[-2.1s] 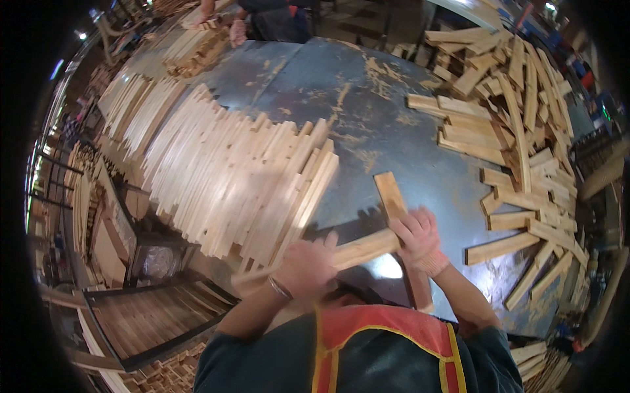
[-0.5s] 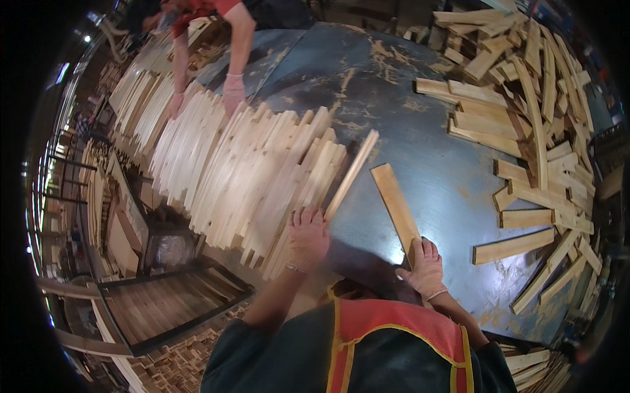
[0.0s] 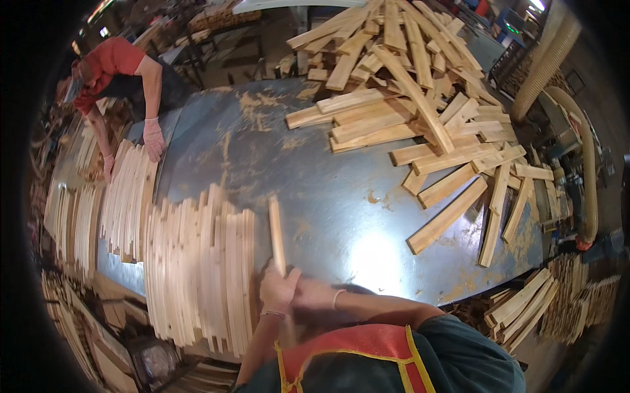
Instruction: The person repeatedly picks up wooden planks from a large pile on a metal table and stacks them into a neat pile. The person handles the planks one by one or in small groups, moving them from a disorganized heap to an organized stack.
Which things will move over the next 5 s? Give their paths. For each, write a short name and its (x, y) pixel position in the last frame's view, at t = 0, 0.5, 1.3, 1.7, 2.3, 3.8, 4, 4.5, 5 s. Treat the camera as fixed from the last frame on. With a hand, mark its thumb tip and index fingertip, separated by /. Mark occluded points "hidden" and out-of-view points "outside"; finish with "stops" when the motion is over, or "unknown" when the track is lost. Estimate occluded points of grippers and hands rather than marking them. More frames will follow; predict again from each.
tan wooden plank: (281, 260) (275, 268) (251, 260) hidden hidden hidden hidden hidden hidden
long wooden plank: (418, 96) (406, 86) (255, 287) (244, 273) hidden hidden hidden hidden hidden
tan wooden plank: (448, 216) (448, 216) (448, 216) (463, 211) (413, 246) (372, 261) (359, 271) (280, 245) hidden
knotty wooden plank: (494, 216) (494, 216) (494, 216) (494, 216) (495, 210) (407, 244) (398, 242) (455, 184) (446, 194)
left hand: (290, 272)/(274, 262) (280, 280)/(270, 275) (262, 296)/(251, 282) (184, 298)/(164, 280) (367, 283)/(366, 257) (347, 294)/(346, 259) (341, 302)/(334, 268) (284, 297)/(264, 279) (379, 275)/(375, 248)
right hand: (289, 301)/(289, 285) (426, 134)/(442, 121) (315, 274)/(297, 250) (407, 240)/(409, 220) (476, 189)/(491, 180) (370, 294)/(373, 273) (407, 264)/(417, 240) (445, 187)/(445, 187) (442, 197)/(438, 193)

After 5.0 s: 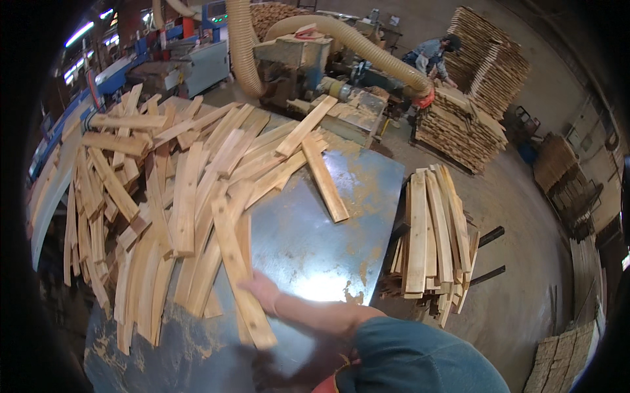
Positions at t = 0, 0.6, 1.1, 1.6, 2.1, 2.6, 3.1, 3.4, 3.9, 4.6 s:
knotty wooden plank: (239, 275) (258, 352) outside hidden hidden hidden hidden hidden hidden hidden
tan wooden plank: (243, 251) (243, 251) (266, 354) (254, 378) (231, 383) outside hidden hidden hidden hidden
light wooden plank: (212, 257) (212, 257) (212, 257) (220, 307) (232, 337) outside outside hidden hidden hidden
tan wooden plank: (325, 179) (325, 179) (325, 179) (325, 179) (325, 179) (325, 179) (325, 179) (318, 165) (327, 168) (261, 275)
wide pale wooden plank: (186, 196) (186, 196) (186, 196) (186, 196) (186, 196) (186, 196) (186, 196) (186, 196) (199, 185) (235, 288)
left hand: (279, 385)/(252, 375) outside/(280, 390) outside (277, 389)/(247, 387) (267, 392)/(241, 387) outside outside (223, 349)/(191, 339) (203, 228)/(191, 214) (265, 349)/(270, 346)
right hand: (238, 283)/(237, 275) (267, 352)/(269, 338) (272, 364)/(270, 349) (239, 332)/(228, 320) (255, 353)/(255, 343) outside (291, 346)/(286, 333) (320, 205)/(326, 199) (336, 196)/(343, 181) (285, 339)/(273, 310)

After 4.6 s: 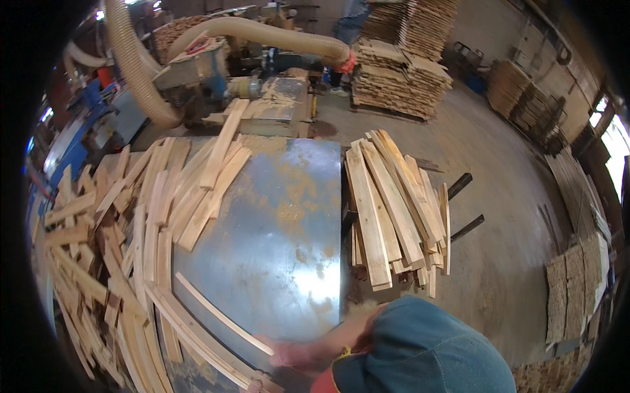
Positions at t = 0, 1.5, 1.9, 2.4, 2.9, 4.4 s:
pair of wooden planks: (165, 285) (165, 288) (162, 307) outside outside outside
flat light wooden plank: hidden hidden hidden hidden (118, 299) (160, 296)
few long wooden planks: (132, 366) (132, 366) (132, 366) (132, 366) (132, 366) (196, 337)
few tan wooden planks: (151, 359) (151, 359) (151, 359) (151, 359) (151, 359) (223, 343)
left hand: (255, 382)/(260, 376) (196, 340)/(164, 331) (193, 364)/(201, 363) outside outside (231, 369)/(231, 376)
right hand: (272, 365)/(252, 340) (245, 322)/(239, 313) (244, 342)/(239, 335) outside outside (190, 290)/(191, 278)

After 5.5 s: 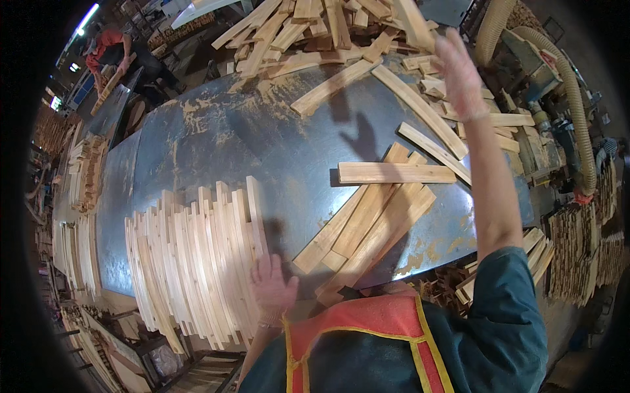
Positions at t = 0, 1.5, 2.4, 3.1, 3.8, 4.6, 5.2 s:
few long wooden planks: (340, 221) (310, 239) hidden hidden hidden hidden hidden
few tan wooden planks: (382, 236) (382, 236) (402, 202) (334, 214) (284, 237) (291, 242) hidden
pale wooden plank: (397, 174) (397, 174) (397, 174) (397, 174) (397, 174) (397, 174) (363, 244)
light wooden plank: (421, 108) (421, 108) (421, 108) (421, 108) (421, 108) (413, 115) (365, 206)
left hand: (295, 280)/(276, 257) (288, 265)/(280, 253) (365, 248)/(353, 220) (333, 261)/(324, 244) (313, 293)/(294, 274) (347, 266)/(333, 242) (276, 322)/(251, 320)
right hand: (433, 61)/(437, 46) (311, 248)/(315, 244) (378, 243)/(392, 223) (331, 230)/(330, 231) (403, 183)/(405, 175) (450, 153)/(450, 138) (370, 240)/(374, 218)

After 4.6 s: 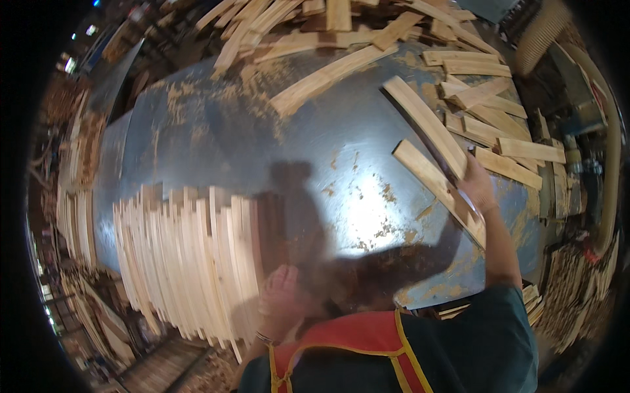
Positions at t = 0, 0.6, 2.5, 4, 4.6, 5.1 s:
pale wooden plank: (440, 190) (351, 243) hidden hidden hidden hidden
light wooden plank: (427, 126) (334, 241) hidden hidden hidden hidden
bundle of pale wooden planks: hidden hidden (241, 310) (178, 253) (119, 244) (129, 209)
left hand: (307, 294)/(295, 268) (236, 324)/(214, 318) (224, 280)/(208, 257) (240, 278)/(235, 264) (155, 273)/(148, 262) (213, 237)/(207, 209)
right hand: (460, 185)/(465, 165) (336, 272)/(350, 244) (301, 285)/(282, 277) (213, 260)/(230, 267) (146, 262)/(143, 247) (420, 168)/(437, 163)

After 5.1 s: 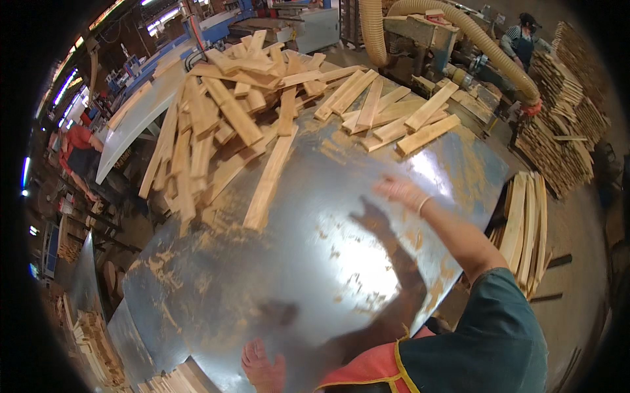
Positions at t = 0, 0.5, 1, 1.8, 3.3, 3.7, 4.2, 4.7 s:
bunch of wooden planks: (389, 113) (389, 113) (397, 117) (350, 222) (296, 250) (296, 250) (303, 255) (303, 251)
tan wooden plank: hidden hidden hidden (355, 67) (358, 65) (393, 103) (419, 98) (375, 108)
light wooden plank: (431, 106) (431, 106) (431, 106) (431, 106) (431, 106) (431, 106) (424, 117) (391, 129)
left hand: (279, 359)/(258, 340) (338, 149)/(327, 132) (358, 116)/(343, 112) (356, 292)/(329, 289) (371, 245)/(351, 231) (369, 247)/(350, 231) (367, 240)/(349, 225) (369, 235)/(352, 222)
right hand: (377, 190)/(383, 178) (460, 137)/(471, 140) (458, 127)/(461, 131) (368, 215)/(365, 191) (371, 70)/(365, 68) (444, 110)/(427, 108) (417, 109)/(438, 102) (385, 126)/(401, 114)

